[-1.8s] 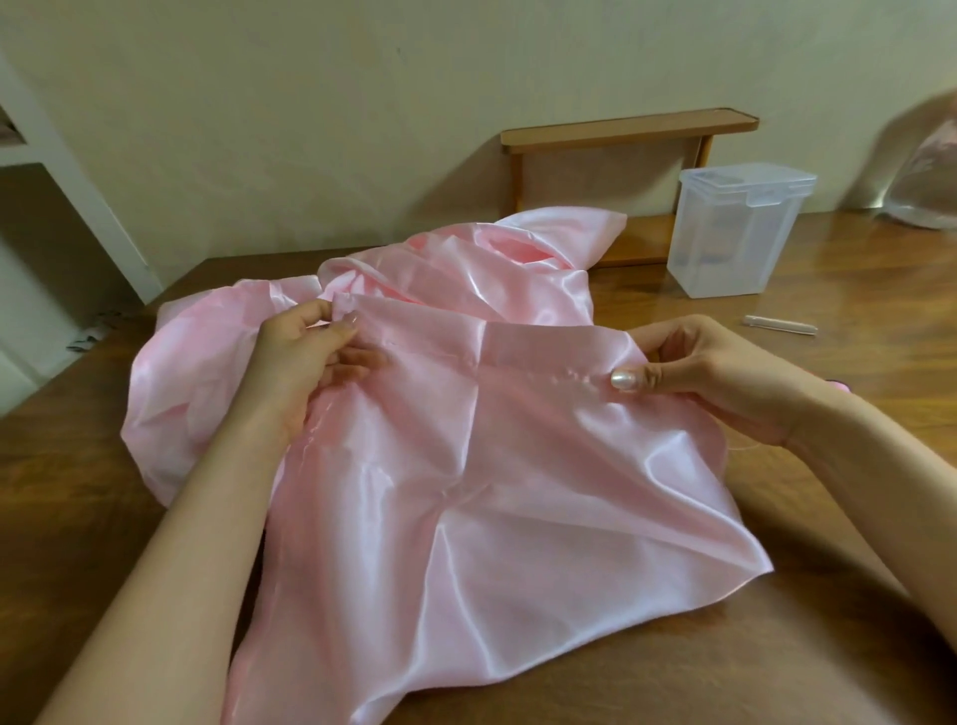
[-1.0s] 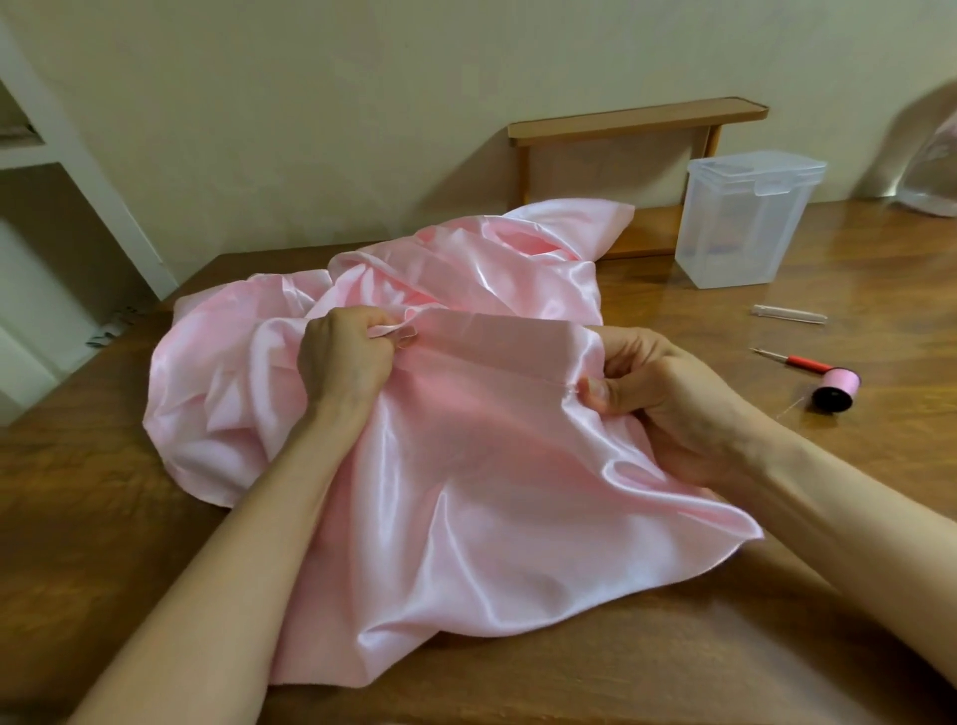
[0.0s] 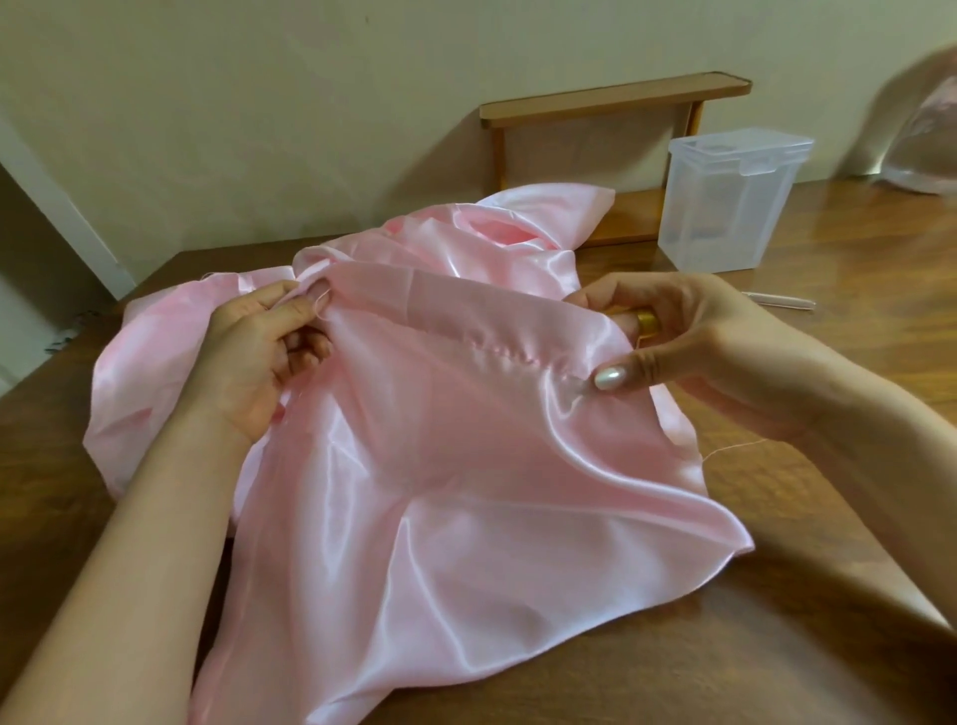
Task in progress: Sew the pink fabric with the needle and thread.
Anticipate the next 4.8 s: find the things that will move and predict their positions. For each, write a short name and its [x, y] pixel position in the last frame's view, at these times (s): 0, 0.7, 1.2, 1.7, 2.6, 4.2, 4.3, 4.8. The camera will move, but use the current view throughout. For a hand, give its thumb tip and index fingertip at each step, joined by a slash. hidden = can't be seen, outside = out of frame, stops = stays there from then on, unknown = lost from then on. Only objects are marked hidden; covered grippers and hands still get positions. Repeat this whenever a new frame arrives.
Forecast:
pink satin fabric: [419, 433] [420, 426] [420, 430] [420, 432] [409, 434] [455, 425] [455, 425] [457, 438]
left hand: [329, 287]/[332, 293] [323, 280]/[322, 290] [323, 278]/[318, 291] [323, 276]/[314, 292] [327, 289]/[337, 296] [549, 353]/[533, 369] [559, 356]/[535, 370] [549, 391]/[537, 379]
right hand: [595, 412]/[557, 339] [585, 410]/[567, 354] [584, 405]/[596, 356] [577, 373]/[595, 362] [543, 385]/[555, 375] unknown

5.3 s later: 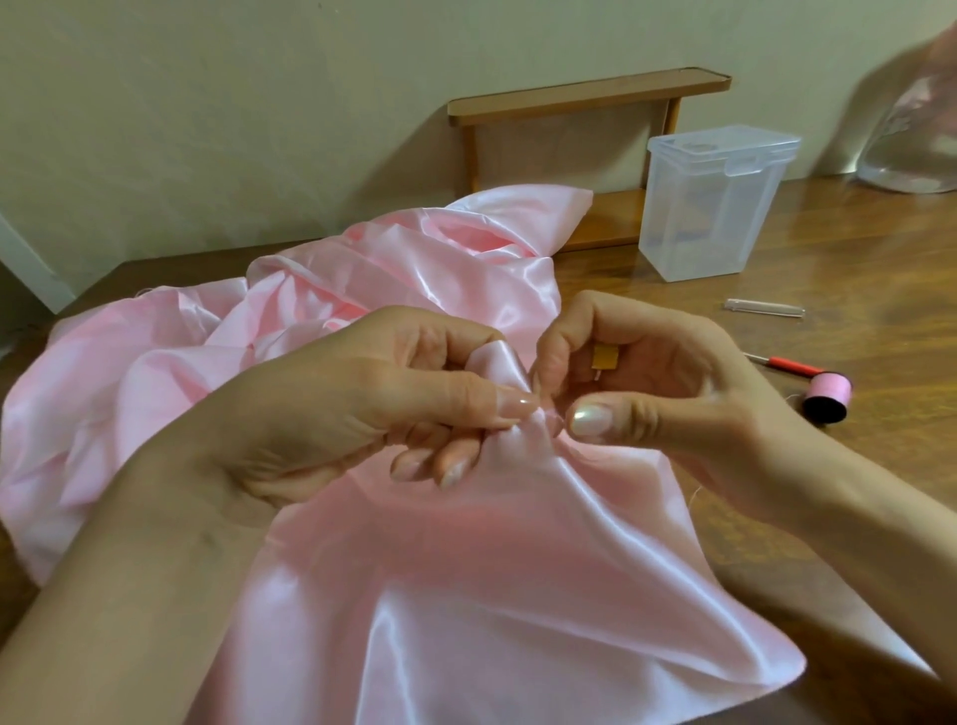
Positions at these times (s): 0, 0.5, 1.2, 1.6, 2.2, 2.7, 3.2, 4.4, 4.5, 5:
pink satin fabric: [419, 501] [418, 501] [423, 486] [419, 486] [410, 469] [412, 478] [408, 479] [394, 466] [396, 465] [399, 487]
left hand: [511, 408]/[495, 428] [535, 415]/[515, 443] [393, 449]/[391, 425] [421, 480]/[405, 437] [331, 397]/[313, 386] [284, 423]/[293, 405] [280, 427]/[300, 405] [318, 323]/[296, 347] [329, 332]/[309, 356] [353, 386]/[358, 374]
right hand: [554, 439]/[550, 400] [545, 426]/[537, 425] [565, 396]/[572, 409] [590, 397]/[601, 394] [626, 369]/[632, 377] [592, 387]/[618, 395] [589, 388]/[617, 396] [595, 466]/[605, 470] [589, 483]/[604, 476] [631, 447]/[612, 437]

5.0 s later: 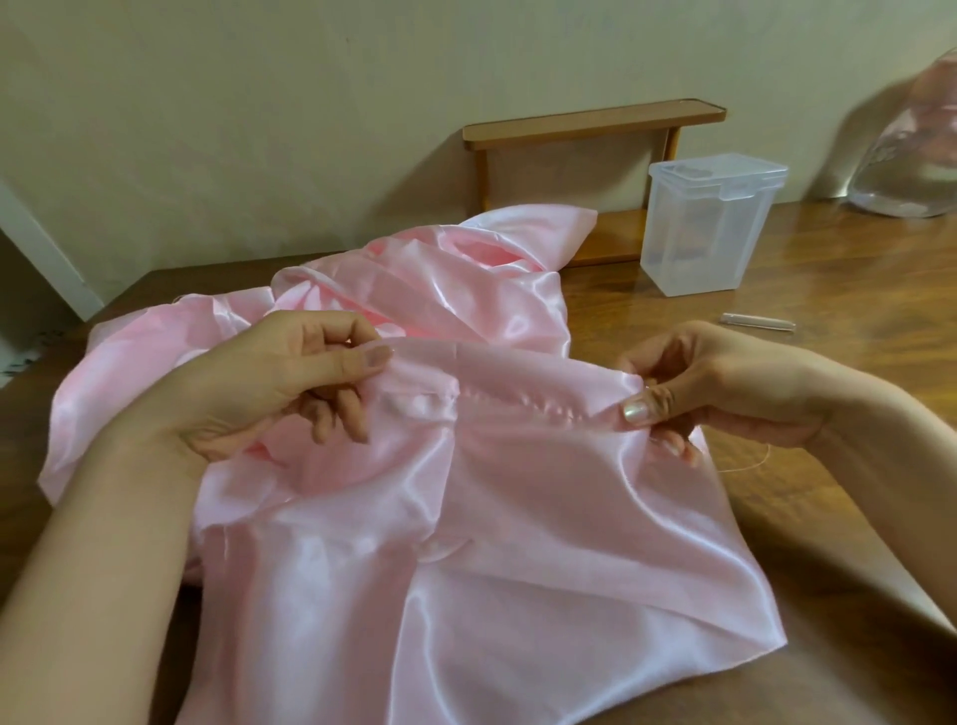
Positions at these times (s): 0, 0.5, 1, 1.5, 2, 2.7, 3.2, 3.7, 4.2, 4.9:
pink satin fabric: [426, 471] [421, 468] [428, 476] [427, 472] [425, 471] [421, 466] [414, 470] [428, 463] [409, 442] [407, 468]
left hand: [394, 378]/[387, 373] [411, 324]/[392, 346] [467, 351]/[436, 376] [449, 324]/[415, 345] [422, 317]/[389, 340] [369, 308]/[358, 330] [407, 354]/[395, 338] [513, 429]/[531, 425] [587, 458]/[594, 491] [564, 415]/[548, 403]
right hand: [631, 438]/[614, 432] [637, 436]/[615, 438] [523, 433]/[494, 436] [547, 439]/[543, 440] [556, 437]/[599, 437] [605, 412]/[643, 417] [614, 388]/[593, 397] [597, 336]/[568, 336] [529, 427]/[512, 434] [673, 307]/[659, 311]

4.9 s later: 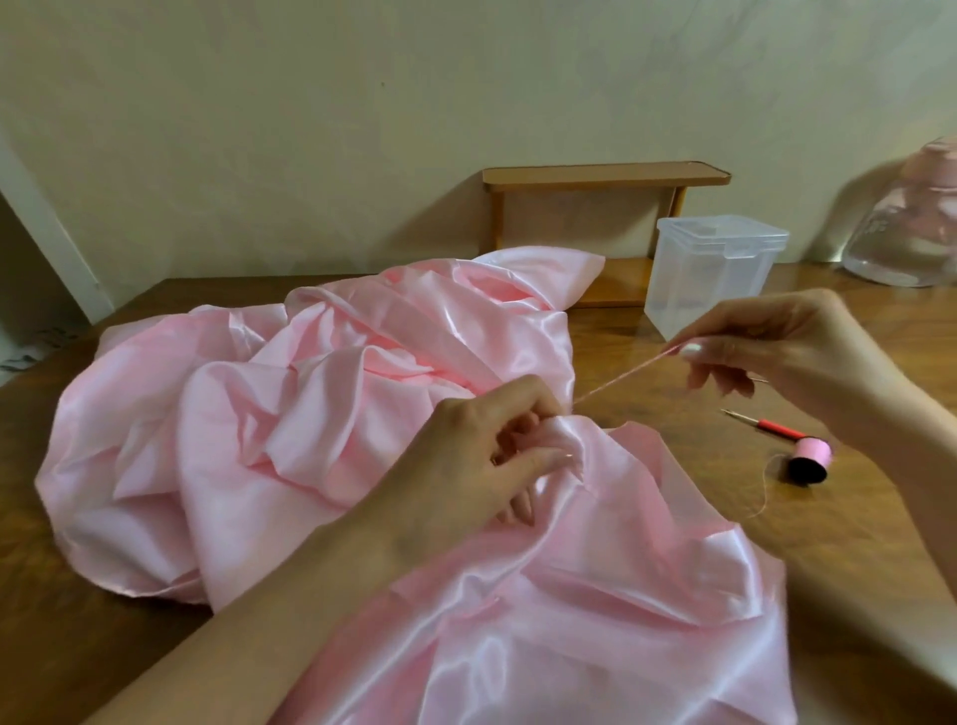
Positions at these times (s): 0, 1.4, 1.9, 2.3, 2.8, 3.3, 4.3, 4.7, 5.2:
pink satin fabric: [411, 493] [441, 515] [438, 492] [432, 493] [437, 498] [441, 490] [428, 457] hidden hidden
sewing needle with pink thread: [668, 353] [624, 527] [617, 495] [613, 476] [708, 351] [650, 350] [665, 259] hidden hidden
left hand: [569, 452]/[555, 439] [618, 491]/[592, 449] [527, 413]/[544, 406] [507, 395]/[515, 383] [444, 412]/[477, 371] [523, 444]/[562, 377] [531, 409]/[538, 356] unknown
right hand: [679, 355]/[666, 358] [623, 372]/[602, 359] [551, 552]/[597, 521] [612, 476]/[619, 477] [730, 368]/[698, 355] [625, 393]/[645, 403] [647, 278]/[680, 284] unknown

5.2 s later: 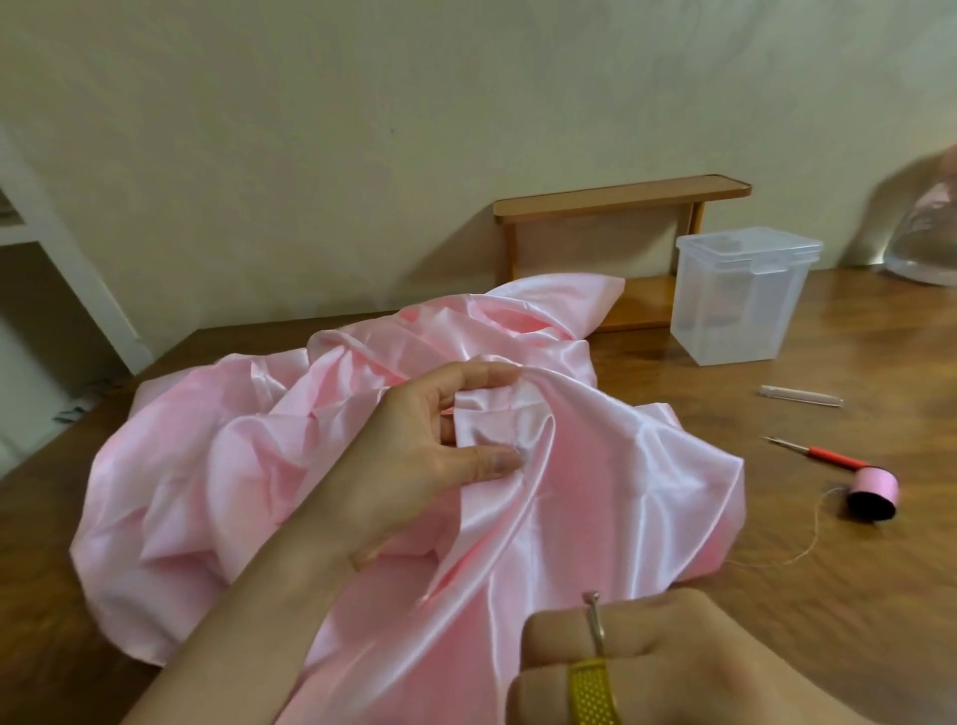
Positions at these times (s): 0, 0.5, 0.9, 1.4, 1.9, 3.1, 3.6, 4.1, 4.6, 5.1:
pink satin fabric: hidden hidden [434, 511] [449, 553] [452, 563] [439, 542] [439, 542] [436, 557] [429, 559] [436, 553]
sewing needle with pink thread: hidden hidden [755, 402] [812, 313] hidden [608, 313] [637, 348] [630, 351] [622, 353] [577, 352]

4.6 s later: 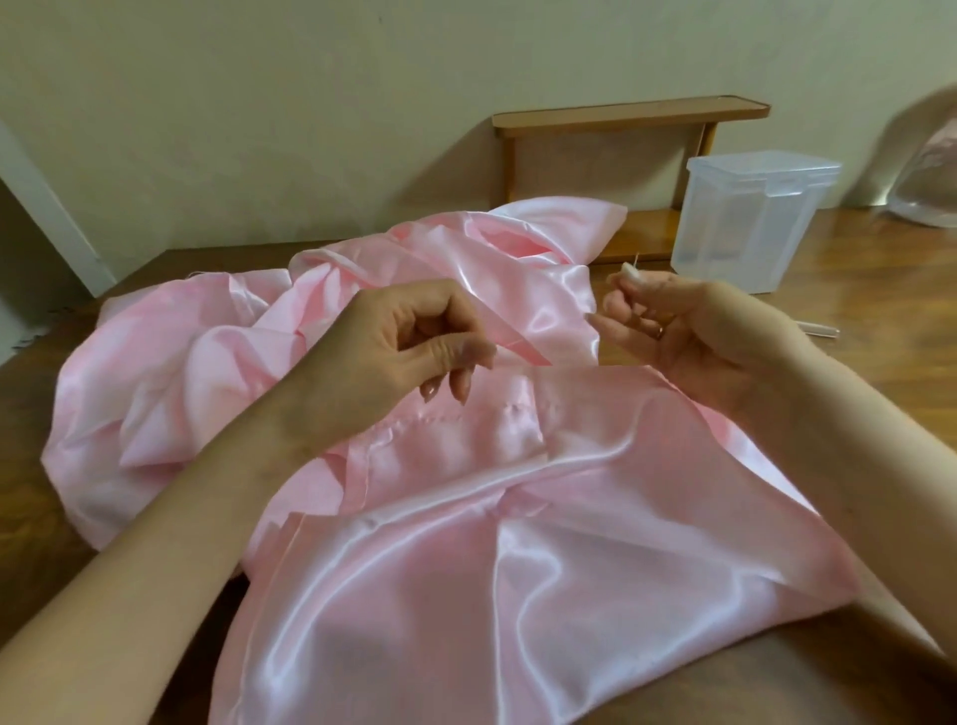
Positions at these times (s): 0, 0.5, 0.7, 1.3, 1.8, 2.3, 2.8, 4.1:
pink satin fabric: [437, 456] [436, 462] [437, 465] [434, 468] [436, 464] [440, 463] [445, 453] [456, 451]
sewing needle with pink thread: [634, 266] [589, 261] [642, 252] hidden hidden hidden hidden hidden
left hand: [498, 343]/[485, 359] [479, 384]/[453, 393] [485, 403]/[461, 415] [508, 371]/[491, 384] [487, 391]/[488, 395] [505, 394]/[488, 392] [519, 400]/[495, 367] [534, 407]/[511, 391]
right hand: [614, 278]/[615, 285] [590, 270]/[595, 270] [639, 256]/[644, 254] [515, 433]/[516, 433] [497, 380]/[497, 382] [551, 352]/[559, 357] [581, 335]/[577, 335] [604, 286]/[600, 294]

